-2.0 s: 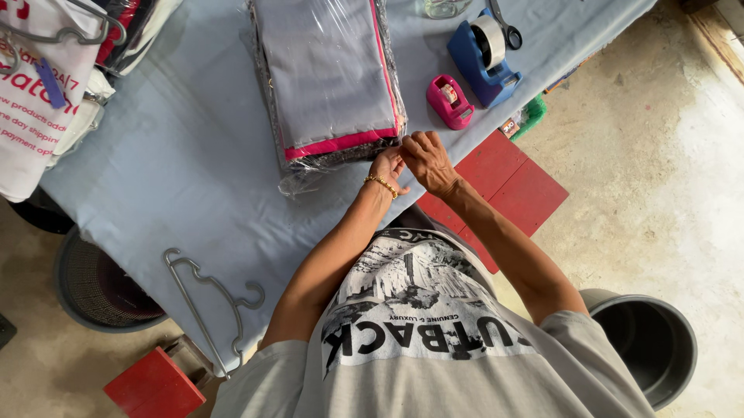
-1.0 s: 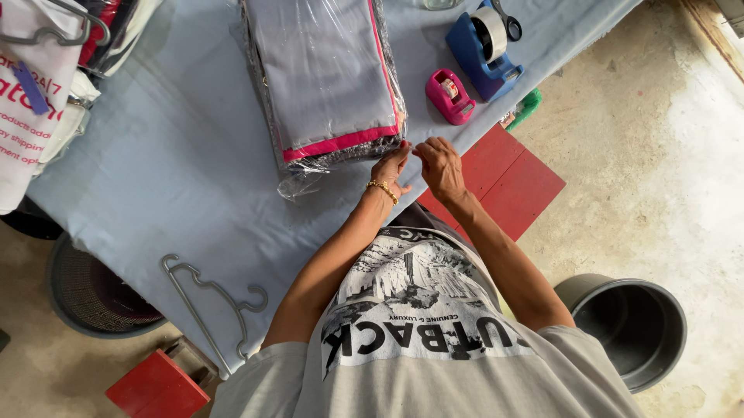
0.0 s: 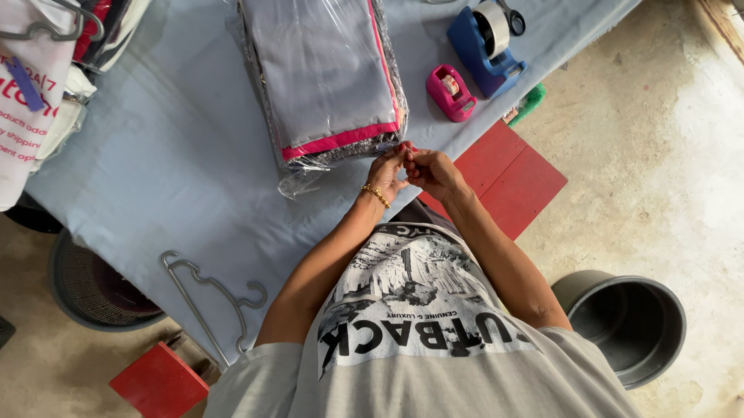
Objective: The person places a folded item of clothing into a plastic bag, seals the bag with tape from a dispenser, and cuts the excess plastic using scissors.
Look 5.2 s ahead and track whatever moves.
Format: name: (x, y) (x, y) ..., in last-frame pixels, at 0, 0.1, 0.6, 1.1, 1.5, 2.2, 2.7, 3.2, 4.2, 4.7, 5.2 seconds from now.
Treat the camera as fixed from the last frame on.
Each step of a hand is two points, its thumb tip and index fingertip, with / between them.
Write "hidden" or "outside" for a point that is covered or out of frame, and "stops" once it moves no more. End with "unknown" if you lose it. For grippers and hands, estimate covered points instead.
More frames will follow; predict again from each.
clear plastic bag of folded clothes: (324, 64) (328, 65) (319, 67) (322, 68) (324, 70) (325, 71) (326, 71) (326, 71) (321, 78) (326, 86) (323, 91)
small pink tape dispenser: (451, 93) (451, 93) (451, 93) (451, 91) (442, 111) (431, 104) stops
left hand: (407, 149)/(408, 148) (408, 146)/(407, 145) (403, 148)/(403, 145) (406, 151)/(407, 151) (408, 152)/(408, 152) (410, 152)/(410, 151) (411, 152)/(412, 152) (410, 152)/(411, 151) (378, 168)/(383, 169) (361, 175)/(359, 170) (355, 180)/(338, 183)
right hand: (412, 152)/(410, 156) (416, 151)/(410, 155) (415, 149)/(409, 144) (455, 120)/(473, 86) (442, 136)/(464, 101) (456, 117)/(456, 121) (466, 118)/(481, 87) (470, 140)/(468, 133) (464, 131)/(463, 119) (392, 167)/(386, 149) (357, 176)/(356, 170)

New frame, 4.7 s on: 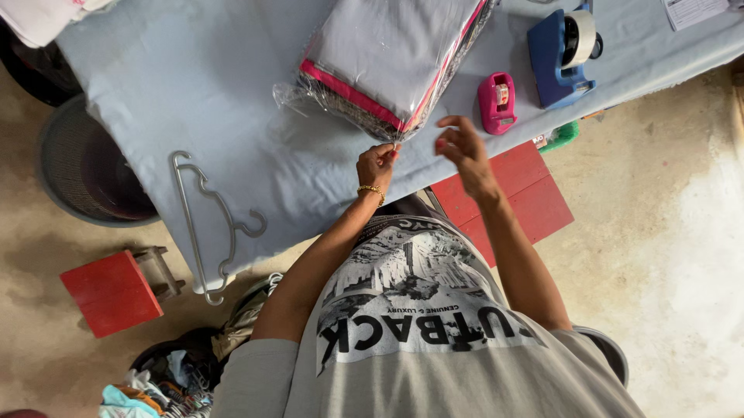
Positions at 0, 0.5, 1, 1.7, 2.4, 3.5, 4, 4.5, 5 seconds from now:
left hand: (396, 150)/(396, 145) (391, 152)/(374, 149) (393, 154)/(391, 150) (403, 148)/(400, 144) (400, 153)/(397, 148) (390, 155)/(394, 151) (392, 153)/(394, 148) (396, 153)/(396, 150) (398, 158)/(397, 154)
right hand: (440, 150)/(441, 130) (398, 148)/(400, 141) (402, 144)/(404, 139) (404, 150)/(399, 145) (393, 150)/(391, 143) (390, 140)/(395, 140) (404, 144)/(400, 149) (406, 149)/(409, 143) (403, 149)/(399, 152)

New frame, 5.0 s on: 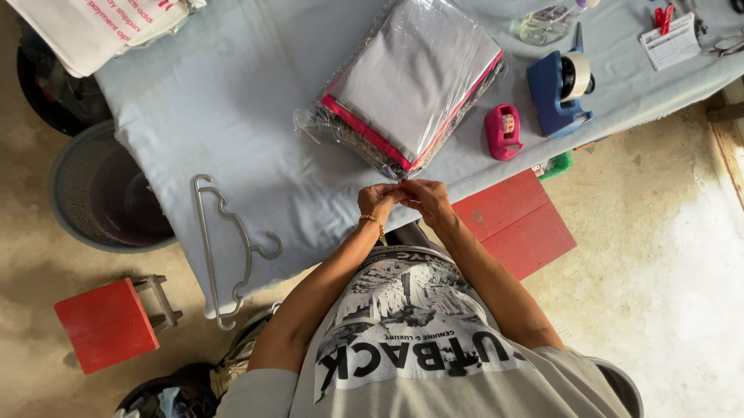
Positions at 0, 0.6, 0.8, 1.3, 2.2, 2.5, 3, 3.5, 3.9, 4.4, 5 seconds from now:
clear plastic bag of folded clothes: (410, 89) (413, 87) (414, 89) (413, 91) (413, 51) (409, 52) (397, 68) stops
left hand: (401, 190)/(400, 187) (406, 187)/(405, 195) (413, 187)/(412, 193) (420, 188)/(417, 194) (350, 169)/(354, 172) (376, 149)/(374, 148) (397, 175)/(395, 181) (388, 160)/(394, 175) stops
right hand: (407, 182)/(403, 185) (412, 191)/(410, 193) (419, 191)/(418, 197) (419, 191)/(429, 182) (479, 109)/(498, 91) (408, 149)/(404, 152) (422, 170)/(422, 164) (428, 159)/(416, 144) (422, 168)/(422, 158) (431, 166)/(420, 156) (422, 165)/(410, 156)

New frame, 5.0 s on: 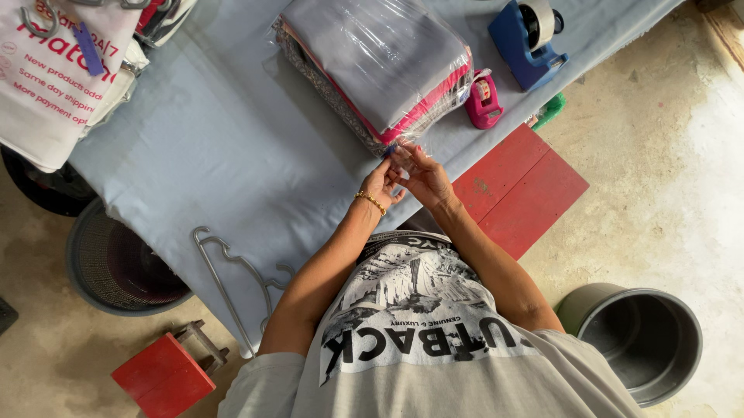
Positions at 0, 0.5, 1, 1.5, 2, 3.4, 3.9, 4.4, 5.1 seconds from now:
left hand: (388, 157)/(392, 165) (390, 154)/(402, 153) (407, 161)/(410, 160) (389, 152)/(395, 157) (389, 158)/(390, 163) (393, 165)/(390, 174) (387, 156)/(390, 161) (395, 172)/(395, 171) (396, 158)/(401, 168)
right hand: (419, 150)/(406, 144) (411, 160)/(411, 161) (440, 142)/(429, 140) (414, 161)/(416, 156) (424, 146)/(412, 145) (414, 158)/(411, 150) (406, 163)/(410, 161) (407, 148)/(405, 152) (439, 147)/(426, 142)

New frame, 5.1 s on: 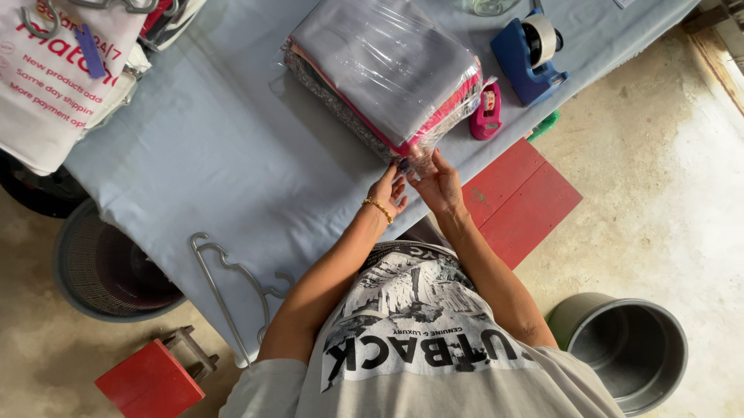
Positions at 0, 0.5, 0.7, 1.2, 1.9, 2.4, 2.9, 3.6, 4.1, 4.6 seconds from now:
right hand: (438, 154)/(425, 148) (427, 164)/(421, 163) (424, 169)/(421, 167) (428, 154)/(414, 153) (426, 154)/(418, 156) (426, 155)/(417, 156) (411, 165)/(415, 163) (416, 168)/(425, 165) (413, 170)/(412, 160) (422, 157)/(422, 153)

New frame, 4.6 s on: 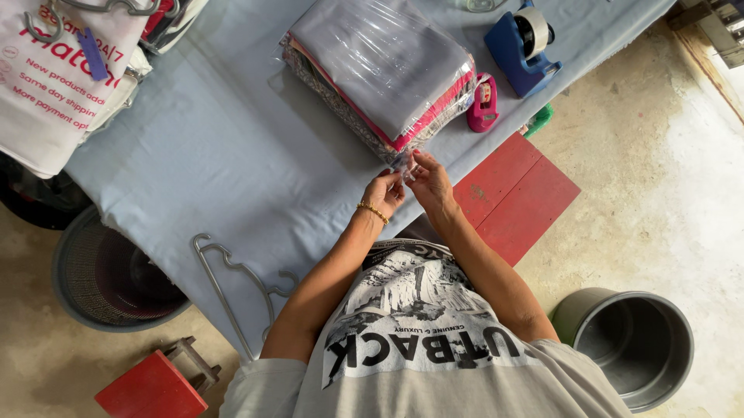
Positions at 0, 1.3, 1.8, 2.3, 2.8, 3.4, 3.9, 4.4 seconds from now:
left hand: (397, 173)/(391, 168) (407, 152)/(418, 154) (396, 159)/(397, 172) (397, 165)/(391, 178) (400, 152)/(403, 169) (393, 150)/(391, 163) (398, 156)/(395, 155) (400, 165)/(398, 163)
right hand: (418, 154)/(418, 150) (397, 167)/(394, 170) (423, 152)/(411, 167) (413, 157)/(412, 156) (416, 156)/(411, 156) (407, 162)/(402, 163) (411, 174)/(423, 167) (418, 158)/(415, 155)

